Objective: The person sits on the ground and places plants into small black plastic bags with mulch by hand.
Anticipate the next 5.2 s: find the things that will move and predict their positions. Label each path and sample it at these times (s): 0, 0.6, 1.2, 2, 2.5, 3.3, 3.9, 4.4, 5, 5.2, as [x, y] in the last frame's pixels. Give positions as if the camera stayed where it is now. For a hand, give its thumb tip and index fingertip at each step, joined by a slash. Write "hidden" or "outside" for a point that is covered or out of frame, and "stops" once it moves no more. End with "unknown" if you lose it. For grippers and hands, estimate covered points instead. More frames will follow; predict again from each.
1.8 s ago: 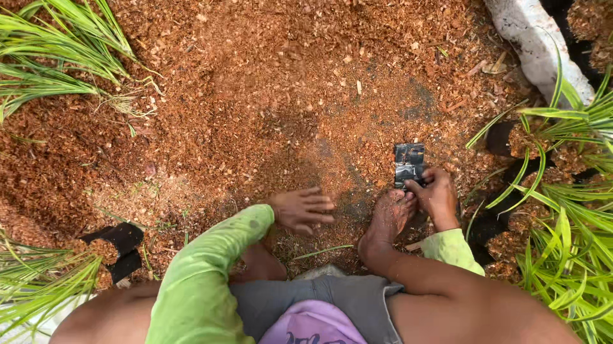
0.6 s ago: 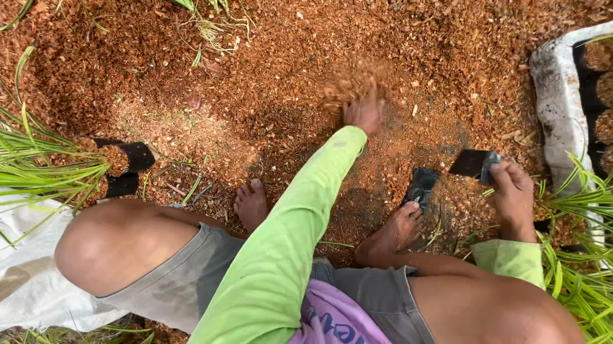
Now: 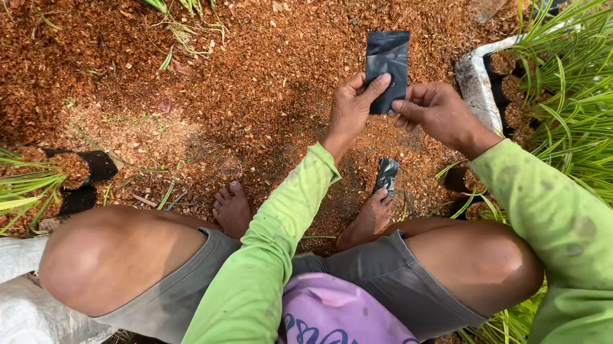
small black plastic bag: [387, 71] [392, 91] [392, 97] [391, 100] [368, 96] [372, 114] [348, 127] [354, 140] [346, 134] [348, 130]
left hand: [387, 81]/[387, 78] [382, 103]/[376, 103] [405, 126]/[407, 115] [380, 122]/[380, 109] [374, 111]/[369, 105] [373, 121]/[377, 117] [282, 84]/[243, 84] [365, 93]/[355, 101] [314, 74]/[304, 41] [299, 112]/[309, 94]
right hand: [393, 107]/[395, 114] [391, 103]/[402, 89] [413, 99]/[418, 112] [418, 84]/[410, 96] [411, 111]/[399, 73] [379, 100]/[369, 95] [363, 132]/[354, 127] [361, 141]/[356, 130] [361, 147]/[354, 130] [362, 127]/[356, 122]

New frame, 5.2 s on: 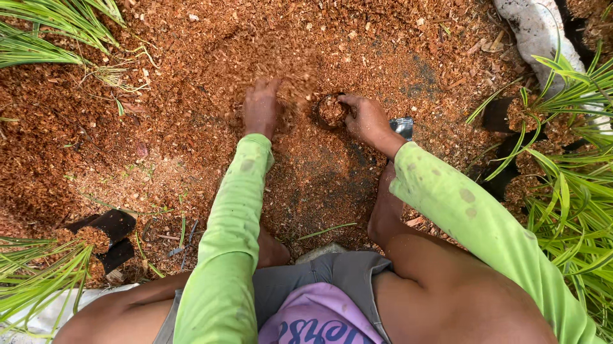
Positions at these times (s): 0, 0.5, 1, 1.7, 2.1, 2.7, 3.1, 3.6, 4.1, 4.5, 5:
small black plastic bag: [331, 110] [339, 117] [333, 114] [349, 115] [353, 115] [351, 119] [369, 102] [354, 90] stops
green long-leaved seedling: hidden hidden hidden hidden hidden hidden hidden [110, 15] outside outside [400, 26]
left hand: [273, 104]/[275, 79] [323, 132]/[332, 128] [296, 123]/[305, 111] [336, 132]/[344, 131] [349, 133]/[350, 139] [350, 132]/[338, 127] [351, 116]/[348, 93] [298, 68]/[302, 62] [132, 9]/[126, 6] [316, 76]/[316, 52] [383, 107]/[390, 87]
right hand: [347, 101]/[340, 95] [346, 124]/[342, 106] [346, 113]/[355, 105] [357, 111]/[362, 107] [359, 109]/[370, 112] [357, 118]/[370, 126] [385, 98]/[393, 104] [377, 93]/[377, 104] [392, 71]/[391, 70] [349, 73]/[351, 45] [385, 88]/[388, 90]

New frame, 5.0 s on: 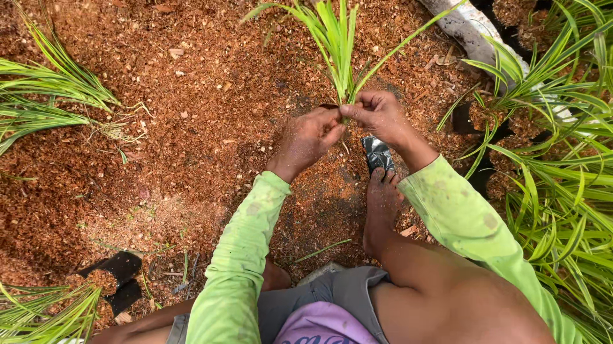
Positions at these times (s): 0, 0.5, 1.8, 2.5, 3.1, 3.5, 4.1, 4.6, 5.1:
small black plastic bag: [330, 109] [329, 117] [327, 124] [337, 121] hidden hidden [342, 138] [334, 130] [332, 131]
green long-leaved seedling: [340, 57] [387, 64] [334, 87] [337, 131] [336, 152] [338, 142] [336, 112] [332, 97] [326, 94]
left hand: [342, 125]/[345, 107] [317, 128]/[316, 111] [311, 137]/[309, 144] [238, 45]/[243, 48] [337, 122]/[341, 99] [326, 107]/[332, 102] [317, 116]/[321, 110] [328, 135]/[322, 133] [318, 118]/[321, 120]
right hand: [344, 109]/[348, 110] [380, 98]/[379, 100] [338, 116]/[336, 112] [350, 135]/[337, 119] [348, 147]/[337, 138] [346, 141]/[336, 128] [342, 125]/[341, 111] [333, 122]/[336, 111] [329, 123]/[333, 109]

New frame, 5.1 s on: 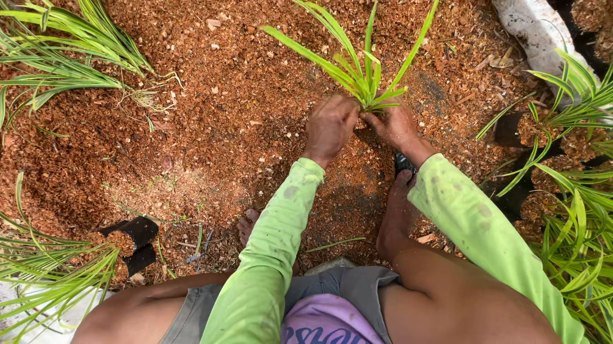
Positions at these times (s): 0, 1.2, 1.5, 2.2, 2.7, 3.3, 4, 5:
small black plastic bag: [364, 124] [366, 117] [366, 129] [371, 122] [379, 131] [372, 132] [368, 123] [367, 122]
green long-leaved seedling: [367, 84] [370, 77] [377, 84] [383, 80] [392, 90] [378, 90] [375, 79] [367, 88]
left hand: [354, 109]/[356, 111] [353, 128]/[342, 91] [344, 121]/[350, 116] [359, 120]/[360, 108] [369, 130]/[371, 105] [351, 138]/[361, 125] [227, 131]/[193, 130] [353, 136]/[356, 135]
right hand: [363, 115]/[370, 100] [376, 119]/[377, 93] [376, 129]/[382, 108] [377, 118]/[378, 111] [380, 135]/[377, 143] [371, 137]/[375, 137] [370, 131]/[394, 119] [371, 131]/[378, 137]

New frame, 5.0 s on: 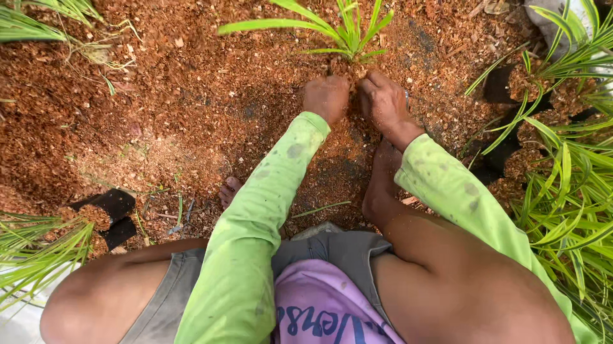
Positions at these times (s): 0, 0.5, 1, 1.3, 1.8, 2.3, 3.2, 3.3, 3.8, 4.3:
small black plastic bag: [351, 78] [349, 78] [356, 79] [353, 79] [353, 76] [364, 81] [368, 101] [374, 94] [363, 85] [366, 76]
green long-leaved seedling: [351, 38] [335, 43] [382, 60] [374, 58] [379, 58] [372, 59] [372, 67] [377, 64] [372, 59] [384, 35]
left hand: [337, 94]/[340, 93] [318, 66]/[325, 53] [337, 78]/[348, 75] [339, 72]/[351, 72] [333, 68]/[337, 49] [346, 66]/[345, 67] [362, 93]/[354, 72] [367, 89]/[358, 69] [339, 80]/[340, 66] [346, 103]/[353, 75]
right hand: [356, 88]/[363, 94] [354, 87]/[368, 58] [384, 67]/[380, 58] [355, 69]/[360, 68] [352, 75]/[359, 64] [373, 74]/[382, 64] [377, 89]/[374, 86] [379, 90]/[375, 89] [373, 90]/[376, 78] [356, 74]/[370, 58]

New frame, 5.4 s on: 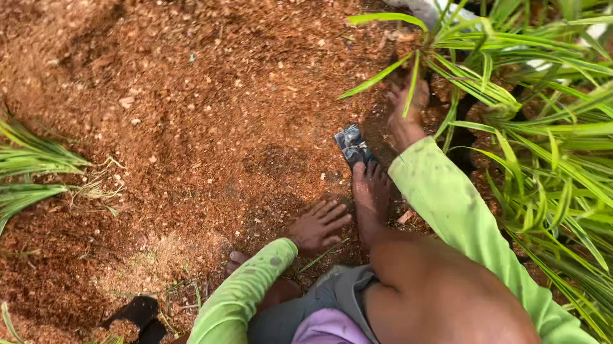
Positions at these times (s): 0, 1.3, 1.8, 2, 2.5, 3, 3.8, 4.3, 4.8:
small black plastic bag: [410, 53] [395, 89] hidden hidden hidden hidden hidden hidden hidden
small black plastic bag: [352, 145] [323, 128] [151, 171] [163, 186] [191, 151] [212, 162] [207, 186] [187, 172] [211, 159]
green long-leaved seedling: [431, 40] [429, 63] hidden hidden hidden hidden hidden hidden hidden
left hand: [338, 228]/[346, 205] [229, 145]/[213, 125] [139, 204]/[126, 190] [172, 238]/[163, 205] [150, 192]/[162, 201] [215, 178]/[200, 158] [195, 191]/[192, 185] [216, 167]/[220, 158] [219, 178]/[201, 170]
right hand: [406, 65]/[402, 71] [331, 111]/[332, 110] [194, 182]/[206, 178] [171, 183]/[197, 189] [213, 152]/[226, 162] [224, 166]/[216, 159] [207, 182]/[199, 176] [197, 206]/[204, 204] [224, 132]/[218, 133]

